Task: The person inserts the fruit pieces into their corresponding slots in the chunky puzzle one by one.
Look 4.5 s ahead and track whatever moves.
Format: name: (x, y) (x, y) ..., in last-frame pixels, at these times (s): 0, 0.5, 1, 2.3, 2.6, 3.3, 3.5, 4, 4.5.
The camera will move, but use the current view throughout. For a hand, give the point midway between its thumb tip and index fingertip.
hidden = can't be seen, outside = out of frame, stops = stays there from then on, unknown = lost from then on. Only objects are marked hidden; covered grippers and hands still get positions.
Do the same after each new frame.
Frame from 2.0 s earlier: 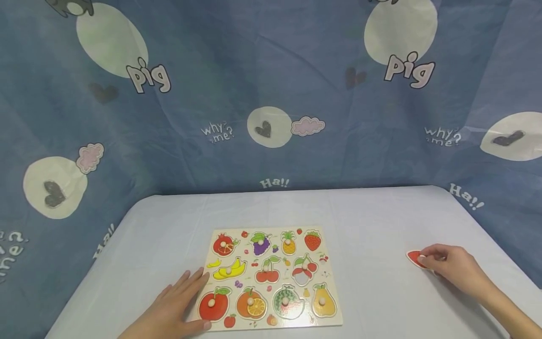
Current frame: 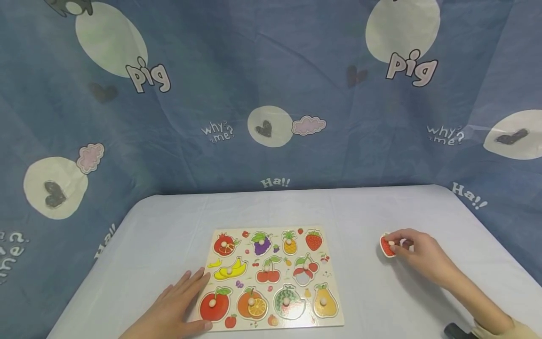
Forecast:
red strawberry puzzle piece: (389, 246) (375, 243) (358, 239) (322, 239) (316, 241) (313, 241) (313, 241) (313, 241) hidden
right hand: (379, 243) (365, 239) (348, 237) (314, 236) (308, 238) (304, 239) stops

